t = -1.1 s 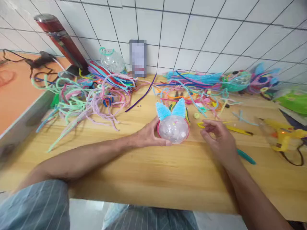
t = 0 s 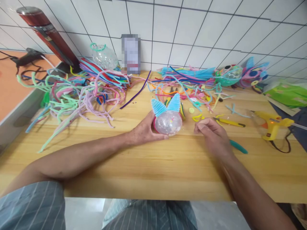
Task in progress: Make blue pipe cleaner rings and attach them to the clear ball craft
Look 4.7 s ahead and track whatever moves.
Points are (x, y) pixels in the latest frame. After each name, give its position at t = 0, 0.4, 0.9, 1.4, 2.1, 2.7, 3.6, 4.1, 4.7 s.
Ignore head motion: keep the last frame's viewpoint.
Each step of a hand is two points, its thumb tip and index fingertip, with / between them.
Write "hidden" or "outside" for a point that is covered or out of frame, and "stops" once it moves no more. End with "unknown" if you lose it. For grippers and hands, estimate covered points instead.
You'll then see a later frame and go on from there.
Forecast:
clear ball craft with light blue ears: (168, 122) (170, 128) (172, 112) (175, 101) stops
left hand: (169, 138)/(164, 113) (168, 143)/(168, 116) (174, 125)/(169, 103) (175, 112)/(172, 91) (173, 111)/(171, 96) (176, 112)/(171, 92) (173, 115)/(172, 97) (164, 134)/(163, 126) (169, 139)/(166, 136)
right hand: (197, 124)/(199, 129) (180, 136)/(181, 122) (186, 121)/(184, 108) (181, 113)/(185, 97) (180, 114)/(184, 98) (183, 112)/(187, 96) (217, 122)/(214, 112) (224, 118)/(221, 117) (239, 115)/(238, 118)

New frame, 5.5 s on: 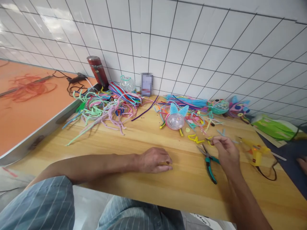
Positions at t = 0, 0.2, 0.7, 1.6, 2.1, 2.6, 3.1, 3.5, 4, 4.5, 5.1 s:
dark blue pipe cleaner: hidden hidden hidden hidden hidden hidden hidden hidden hidden (131, 97) (142, 109)
left hand: (171, 170)/(169, 167) (173, 165)/(172, 166) (169, 143)/(170, 153) (173, 157)/(168, 158) (141, 93)/(144, 96) (132, 103)/(133, 101) (133, 102)/(133, 103) (133, 104)/(134, 103) (132, 104)/(135, 100) (132, 104)/(135, 101) (133, 104)/(134, 99)
right hand: (212, 137)/(213, 140) (200, 138)/(203, 141) (172, 139)/(174, 145) (170, 139)/(172, 143) (167, 143)/(170, 148) (164, 142)/(166, 146) (132, 146)/(126, 148) (131, 131)/(131, 135) (143, 101)/(141, 101) (141, 103)/(141, 102) (154, 115)/(155, 116)

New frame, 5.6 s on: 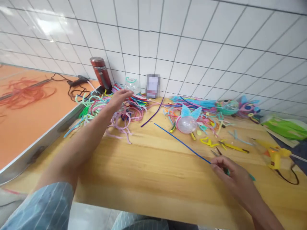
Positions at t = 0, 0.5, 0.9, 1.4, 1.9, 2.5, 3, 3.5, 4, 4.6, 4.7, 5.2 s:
dark blue pipe cleaner: (185, 144) (201, 181) (205, 178) (200, 167) (198, 149) (197, 154) (212, 139) (204, 152) (203, 150) (201, 153) (202, 153) (209, 152)
left hand: (134, 92)/(134, 94) (208, 203)/(200, 183) (187, 171)/(181, 174) (186, 165)/(181, 168) (183, 151)/(179, 158) (184, 152)/(180, 158) (176, 135)/(176, 137) (187, 146)/(184, 142) (182, 144)/(180, 147) (184, 148)/(181, 144) (184, 149)/(181, 147) (183, 147)/(180, 148)
right hand: (213, 164)/(213, 168) (223, 191)/(222, 197) (235, 195)/(234, 195) (199, 168)/(195, 161) (196, 150)/(194, 152) (194, 153)/(190, 154) (207, 140)/(208, 144) (194, 148)/(192, 150) (195, 147)/(193, 149) (191, 150)/(190, 153) (193, 149)/(191, 152) (195, 149)/(194, 148)

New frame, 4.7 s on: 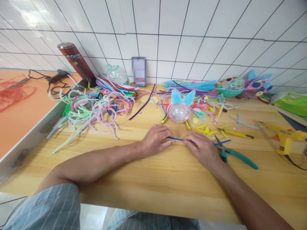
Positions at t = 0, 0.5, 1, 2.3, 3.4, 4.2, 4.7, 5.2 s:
dark blue pipe cleaner: (195, 143) (202, 141) (206, 139) (203, 140) (200, 141) (201, 138) (199, 138) (192, 142)
right hand: (185, 140)/(183, 143) (187, 139)/(185, 139) (193, 137)/(189, 137) (190, 138)/(186, 138) (191, 138)/(188, 137) (196, 135)/(193, 133) (195, 137)/(193, 137) (187, 136)/(187, 137)

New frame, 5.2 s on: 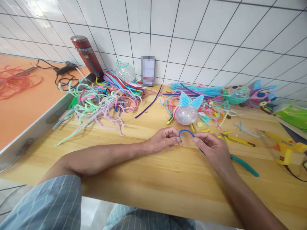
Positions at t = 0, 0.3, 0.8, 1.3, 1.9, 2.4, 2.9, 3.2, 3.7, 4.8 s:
dark blue pipe cleaner: (198, 144) (194, 144) (187, 145) (186, 148) (186, 150) (198, 137) (194, 121) (194, 121) (188, 135) (184, 145)
left hand: (185, 139)/(178, 139) (184, 139)/(177, 139) (184, 141)/(179, 138) (184, 141)/(181, 138) (185, 142)/(181, 141) (180, 142)/(180, 138) (178, 140)/(178, 142) (178, 140)/(179, 142) (180, 137)/(177, 126) (183, 144)/(180, 142)
right hand: (193, 139)/(193, 140) (188, 138)/(190, 137) (183, 138)/(184, 138) (184, 139)/(183, 138) (183, 140)/(183, 138) (194, 131)/(197, 131) (190, 117)/(190, 116) (189, 116)/(189, 116) (185, 132)/(188, 132) (183, 143)/(184, 142)

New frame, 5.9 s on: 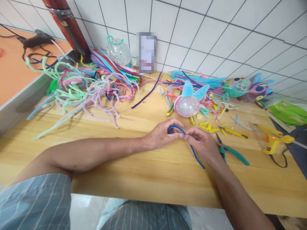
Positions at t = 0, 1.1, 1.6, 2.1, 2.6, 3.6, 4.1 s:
dark blue pipe cleaner: (186, 137) (186, 138) (189, 136) (191, 134) (188, 136) (195, 128) (191, 131)
left hand: (185, 137)/(182, 129) (182, 139)/(181, 141) (182, 136)/(179, 138) (183, 136)/(181, 139) (187, 144)/(185, 140) (183, 123)/(179, 128) (184, 126)/(178, 129)
right hand: (184, 136)/(186, 138) (188, 141)/(189, 144) (190, 137)/(191, 140) (191, 135)/(192, 138) (189, 137)/(191, 141) (194, 129)/(192, 130) (189, 132)/(187, 131)

